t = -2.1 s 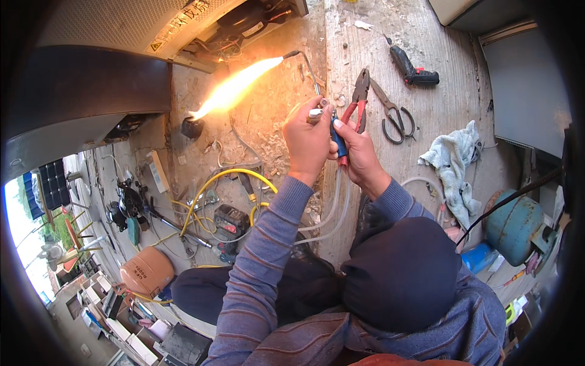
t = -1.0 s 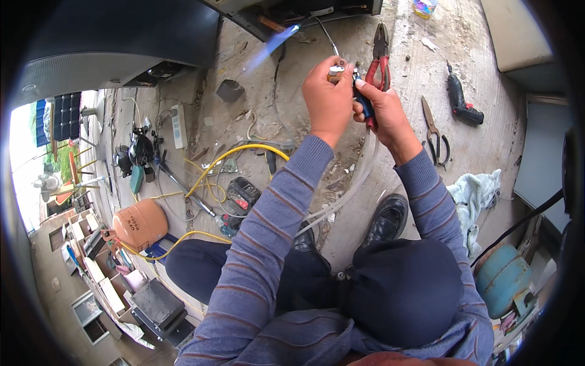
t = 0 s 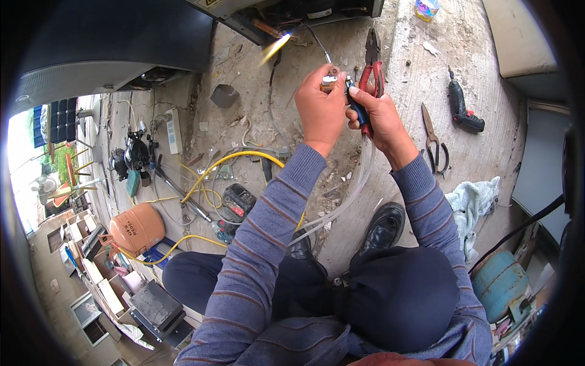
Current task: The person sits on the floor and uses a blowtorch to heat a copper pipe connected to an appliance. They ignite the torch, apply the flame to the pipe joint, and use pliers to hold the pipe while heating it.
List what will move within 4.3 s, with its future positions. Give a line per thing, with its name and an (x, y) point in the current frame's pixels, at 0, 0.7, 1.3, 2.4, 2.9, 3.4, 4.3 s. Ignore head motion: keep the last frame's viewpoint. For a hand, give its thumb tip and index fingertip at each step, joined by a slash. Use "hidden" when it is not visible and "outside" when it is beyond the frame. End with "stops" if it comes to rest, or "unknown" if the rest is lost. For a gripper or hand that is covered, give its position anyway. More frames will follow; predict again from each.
red-handled pliers: (373, 63) (377, 63) (374, 60) (387, 61) (360, 75) (329, 70) (323, 63)
yellow lighter: (328, 82) (329, 137) (346, 140) (359, 131) (356, 130) stops
left hand: (345, 75)/(337, 69) (347, 125)/(343, 119) (367, 131)/(374, 143) (376, 126)/(381, 134) (373, 125)/(377, 131) stops
right hand: (353, 89)/(349, 92) (354, 90)/(349, 97) (349, 90)/(348, 93) (374, 77)/(368, 92) (364, 89)/(357, 98) (340, 90)/(346, 93) (340, 85)/(340, 81)

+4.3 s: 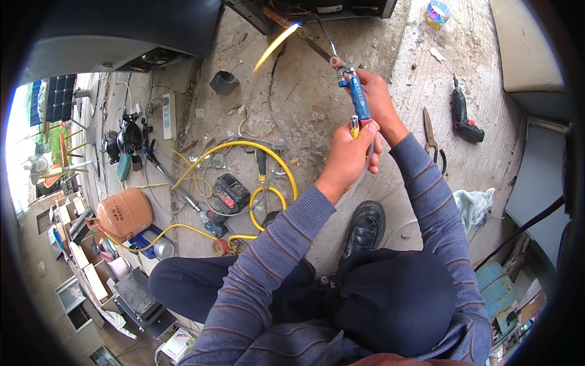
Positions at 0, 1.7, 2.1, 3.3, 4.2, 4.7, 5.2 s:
right hand: (343, 81)/(344, 78) (348, 74)/(349, 69) (347, 75)/(349, 70) (344, 77)/(348, 62) stops

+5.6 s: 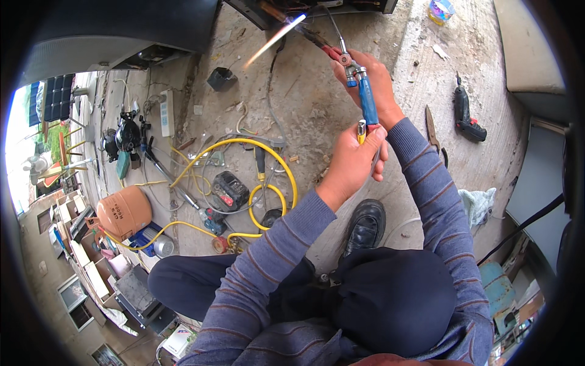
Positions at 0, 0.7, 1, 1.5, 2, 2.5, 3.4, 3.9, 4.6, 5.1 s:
blue-handled gas torch: (364, 87) (373, 87) (369, 84) (385, 97) (428, 132) (432, 145) (441, 138) (417, 113) (402, 92) (407, 97)
red-handled pliers: (328, 48) (330, 49) (330, 50) (358, 73) (421, 108) stops
yellow lighter: (362, 132) (367, 134) (364, 129) (377, 143) (407, 169) (411, 181) (417, 152) (363, 162) (340, 116) (353, 131)
left hand: (381, 128)/(385, 136) (387, 133)/(388, 139) (384, 127)/(385, 134) (396, 143)/(395, 149) (421, 172)/(417, 176) (419, 185)/(414, 187) (423, 155)/(419, 142) (371, 166)/(368, 161) (357, 122)/(358, 122) (373, 136)/(374, 139)
right hand: (336, 63)/(345, 54) (342, 63)/(341, 69) (347, 69)/(341, 73) (366, 94)/(376, 93) (432, 119)/(432, 112) (433, 134)/(423, 137) (432, 131)/(428, 132) (406, 107)/(404, 110) (419, 112)/(426, 109) (403, 81)/(399, 92)

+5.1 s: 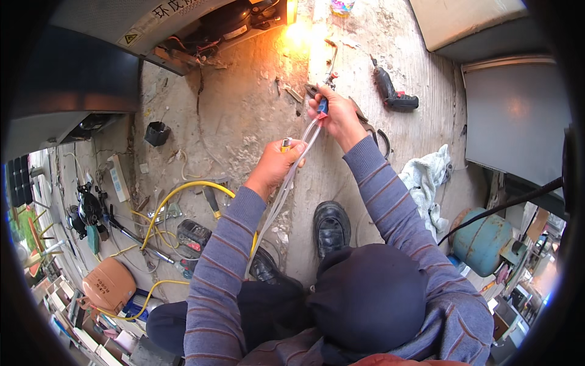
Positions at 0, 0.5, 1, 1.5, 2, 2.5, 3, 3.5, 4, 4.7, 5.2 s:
blue-handled gas torch: (325, 96) (334, 89) (334, 113) (305, 102) (314, 111) (319, 124) stops
red-handled pliers: (315, 93) (315, 93) (315, 93) (315, 93) (315, 93) (315, 93) (320, 115) (354, 122) (202, 96) (202, 59) (202, 57)
yellow lighter: (286, 145) (328, 95) (330, 105) (282, 152) (277, 146) (214, 198) (264, 216) (227, 224) (190, 230) (216, 221) (218, 221)
left hand: (305, 144)/(308, 146) (338, 99)/(325, 96) (332, 105)/(323, 107) (297, 153)/(296, 151) (287, 146)/(284, 154) (223, 197)/(220, 204) (271, 217)/(264, 219) (231, 202)/(217, 201) (203, 231)/(192, 239) (213, 224)/(216, 234) (216, 223)/(220, 231)
right hand: (320, 83)/(320, 95) (330, 97)/(326, 103) (320, 113)/(317, 117) (292, 109)/(298, 117) (323, 107)/(331, 114) (337, 94)/(341, 92) (355, 123)/(355, 110) (396, 106)/(414, 105) (278, 93)/(282, 85) (270, 76)/(276, 70) (269, 77)/(277, 73)

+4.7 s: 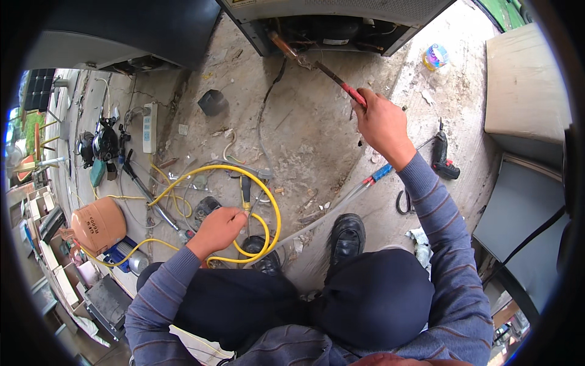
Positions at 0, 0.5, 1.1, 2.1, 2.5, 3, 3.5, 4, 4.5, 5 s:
red-handled pliers: (346, 87) (342, 86) (328, 96) (327, 96) (320, 99) (306, 104) (314, 101) (332, 95) (341, 91) (336, 84)
left hand: (243, 216)/(240, 225) (247, 215)/(245, 223) (244, 221)/(243, 229) (250, 221)/(248, 229) (252, 220)/(248, 229) (254, 221)/(250, 229) (249, 224)/(251, 231) (248, 225)/(249, 232) stops
right hand: (356, 103)/(361, 98) (354, 103)/(361, 102) (337, 113)/(346, 113) (334, 112)/(344, 116) (324, 115)/(332, 120) (306, 119)/(310, 125) (314, 118)/(320, 120) (340, 112)/(341, 104) (350, 107)/(357, 109) (346, 101)/(356, 104)

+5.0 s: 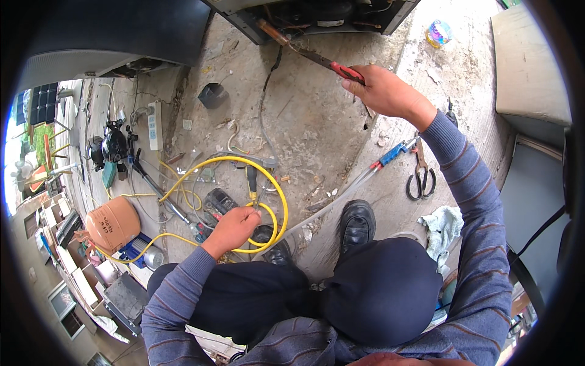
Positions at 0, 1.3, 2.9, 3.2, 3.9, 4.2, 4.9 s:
red-handled pliers: (334, 66) (320, 83) (319, 85) (320, 82) (323, 83) (327, 85) (342, 75)
yellow lighter: (255, 209) (257, 209) (254, 219) (253, 220) (253, 220) (252, 221) (256, 210)
right hand: (344, 83)/(356, 85) (323, 101)/(328, 95) (320, 100)/(325, 91) (322, 100)/(327, 91) (323, 98)/(327, 89) (329, 100)/(334, 90) (344, 93)/(345, 83)

